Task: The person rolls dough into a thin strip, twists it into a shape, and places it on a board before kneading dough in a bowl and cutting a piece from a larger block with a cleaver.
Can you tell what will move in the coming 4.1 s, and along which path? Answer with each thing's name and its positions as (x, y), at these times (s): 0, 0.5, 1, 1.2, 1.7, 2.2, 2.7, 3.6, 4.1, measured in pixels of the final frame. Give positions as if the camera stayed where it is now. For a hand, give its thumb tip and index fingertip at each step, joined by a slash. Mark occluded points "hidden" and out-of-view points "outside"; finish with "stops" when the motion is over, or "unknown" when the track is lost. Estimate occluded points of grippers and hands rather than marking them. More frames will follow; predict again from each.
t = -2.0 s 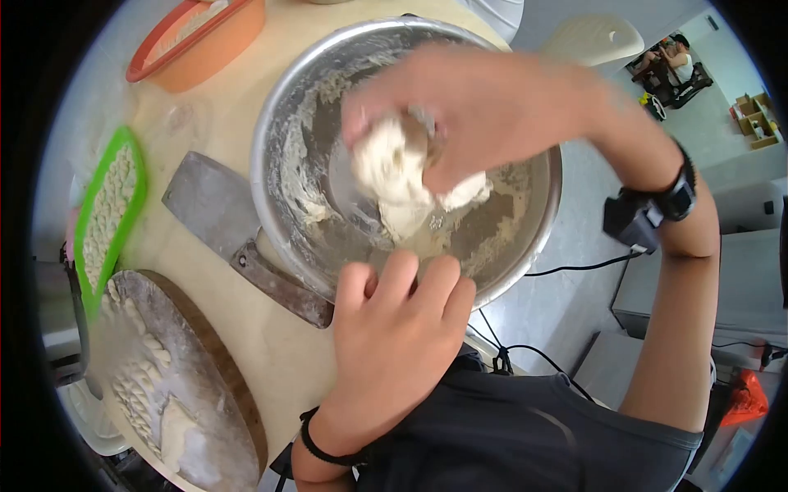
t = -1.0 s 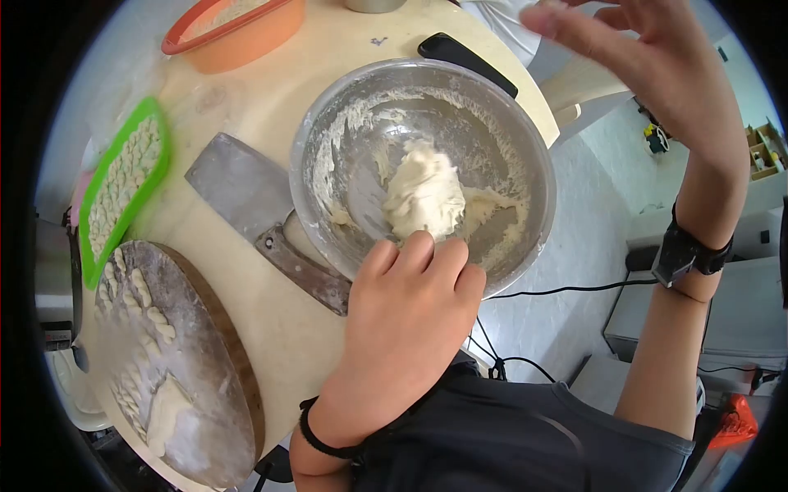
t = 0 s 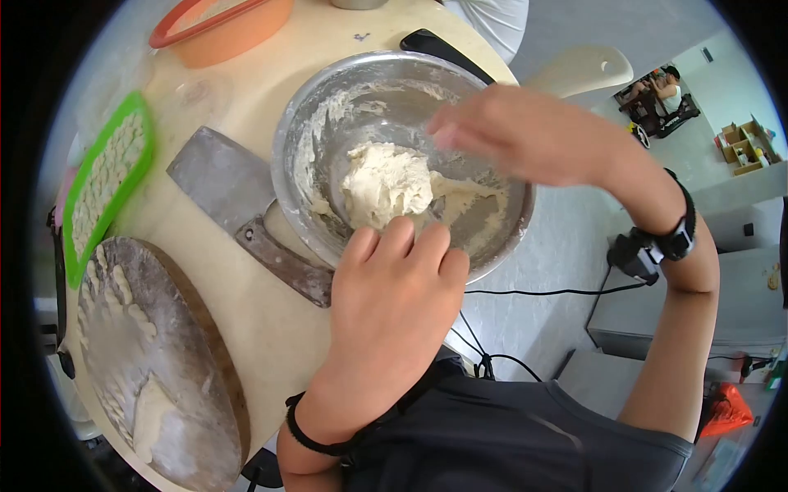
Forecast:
large steel mixing bowl: (404, 172) (403, 171) (410, 169) (404, 167) (407, 171) (408, 171) (410, 166) (428, 168) (430, 180)
sticky lump of dough: (387, 184) (387, 184) (387, 184) (368, 187) (388, 185) (388, 185) (376, 197) outside (412, 160)
left hand: (435, 279)/(433, 287) (438, 278)/(436, 277) (444, 274)/(443, 278) (444, 279)/(444, 274) (442, 275)/(439, 285) (440, 281)/(437, 289) (442, 281)/(439, 288) (445, 288)/(444, 293) (443, 299)/(441, 300)
right hand: (447, 140)/(443, 135) (438, 207)/(452, 207) (465, 96)/(443, 69) (398, 162)/(368, 121) (418, 37)/(378, 38) (424, 3)/outside (429, 225)/(344, 173) unknown

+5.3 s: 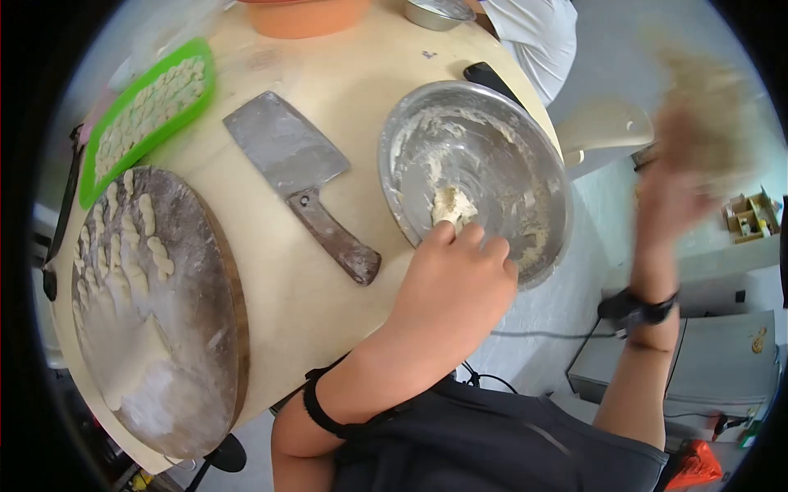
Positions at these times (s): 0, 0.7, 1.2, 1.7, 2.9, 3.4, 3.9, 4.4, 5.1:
large steel mixing bowl: (475, 184) (474, 191) (472, 183) (471, 193) (490, 201) (489, 203) (481, 202) (496, 206) (491, 205)
sticky lump of dough: (707, 117) (458, 210) (589, 137) (444, 194) (627, 126) (491, 221) (464, 226) (593, 193) (507, 214)
left hand: (480, 286)/(479, 287) (479, 292)/(478, 292) (488, 286)/(487, 284) (480, 296)/(481, 294) (489, 294)/(490, 292) (482, 319)/(481, 319) (489, 311)/(488, 312) (491, 309)/(488, 316) (492, 307)/(501, 291)
right hand: (687, 93)/(718, 54) (476, 237)/(444, 199) (589, 161)/(572, 96) (564, 192)/(558, 137) (626, 162)/(610, 76) (547, 218)/(531, 172) (481, 260)/(443, 214) (578, 221)/(566, 167) (519, 227)/(488, 148)

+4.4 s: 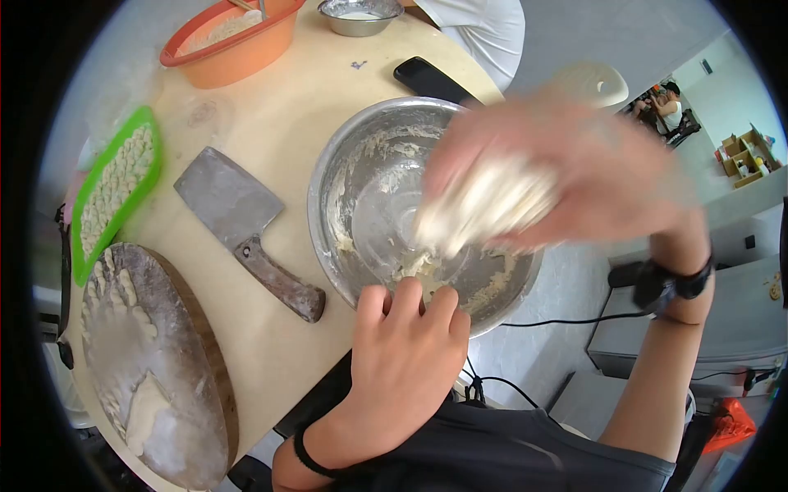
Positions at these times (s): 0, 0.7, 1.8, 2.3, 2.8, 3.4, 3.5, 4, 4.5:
large steel mixing bowl: (426, 219) (422, 218) (401, 209) (408, 211) (410, 216) (401, 214) (399, 214) (406, 211) (423, 225)
sticky lump of dough: (490, 199) (428, 230) (434, 225) (438, 209) (439, 215) (450, 219) (450, 219) (427, 253) (424, 283)
left hand: (438, 331)/(434, 340) (439, 329)/(446, 311) (426, 329)/(433, 306) (418, 336)/(385, 309) (412, 346)/(384, 312) (418, 350)/(393, 323) (420, 345)/(393, 320) (423, 343)/(402, 322) (426, 359)/(407, 336)
right hand: (490, 234)/(440, 176) (453, 239)/(386, 164) (449, 219)/(414, 174) (418, 289)/(395, 269) (432, 293)/(415, 283) (494, 193)/(448, 189) (500, 186)/(457, 172) (438, 285)/(393, 256) (427, 302)/(416, 284)

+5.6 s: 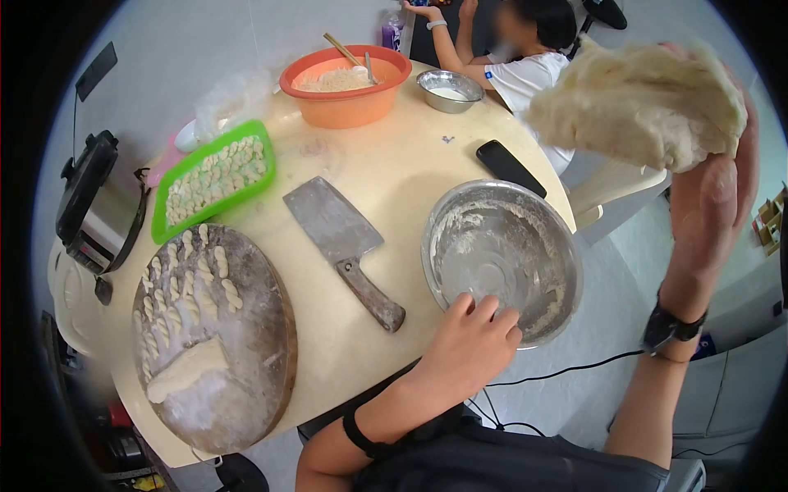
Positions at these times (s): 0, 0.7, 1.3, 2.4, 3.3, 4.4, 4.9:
large steel mixing bowl: (501, 263) (490, 265) (488, 265) (490, 274) (493, 272) (487, 272) (485, 270)
sticky lump of dough: (643, 108) (465, 282) (462, 284) (486, 293) (464, 299) (472, 282) (463, 280)
left hand: (497, 346)/(494, 344) (486, 347)/(483, 345) (481, 349)/(477, 346) (474, 352)/(473, 348) (479, 351)/(479, 349) (472, 352)/(470, 348) (472, 353)/(473, 346)
right hand: (697, 157)/(689, 64) (495, 231)/(502, 220) (479, 309)/(449, 262) (555, 240)/(556, 194) (474, 317)/(452, 286) (506, 262)/(511, 194) (478, 308)/(451, 264)

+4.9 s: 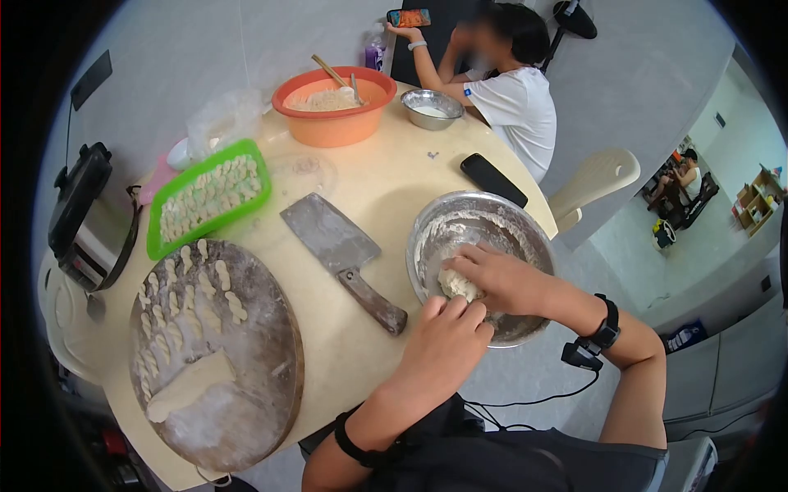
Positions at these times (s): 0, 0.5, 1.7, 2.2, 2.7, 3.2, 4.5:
sticky lump of dough: (459, 280) (611, 176) (566, 179) (457, 280) (451, 291) (545, 206) (506, 235)
right hand: (474, 307)/(447, 267) (573, 198)/(626, 158) (585, 207)/(592, 146) (495, 243)/(495, 186) (472, 307)/(436, 280) (561, 236)/(560, 164) (520, 245)/(498, 212)

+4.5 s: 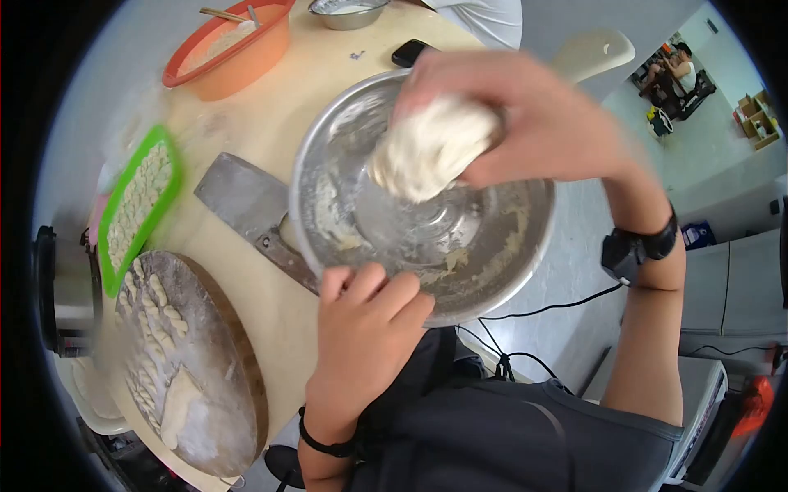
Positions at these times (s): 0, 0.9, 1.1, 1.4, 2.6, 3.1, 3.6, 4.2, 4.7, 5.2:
large steel mixing bowl: (422, 197) (423, 207) (430, 214) (416, 213) (414, 218) (420, 213) (380, 184) (365, 184) (357, 192) (365, 199)
sticky lump of dough: (433, 148) (438, 239) (457, 79) (417, 154) (647, 22) (391, 197) (391, 197) (339, 157) (335, 166) (332, 162)
left hand: (411, 315)/(413, 310) (431, 321)/(434, 316) (431, 326)/(435, 318) (431, 318)/(426, 323) (431, 317)/(427, 322) (431, 327)/(431, 317) (388, 292)/(384, 278) (384, 309)/(368, 273) (391, 300)/(385, 279) (401, 315)/(400, 296)
right hand: (464, 160)/(404, 115) (449, 244)/(416, 202) (475, 147)/(459, 77) (468, 205)/(436, 150) (532, 63)/outside (484, 57)/outside (452, 125)/(419, 62) (369, 178)/(338, 119) (387, 200)/(333, 142) (373, 150)/(354, 117)

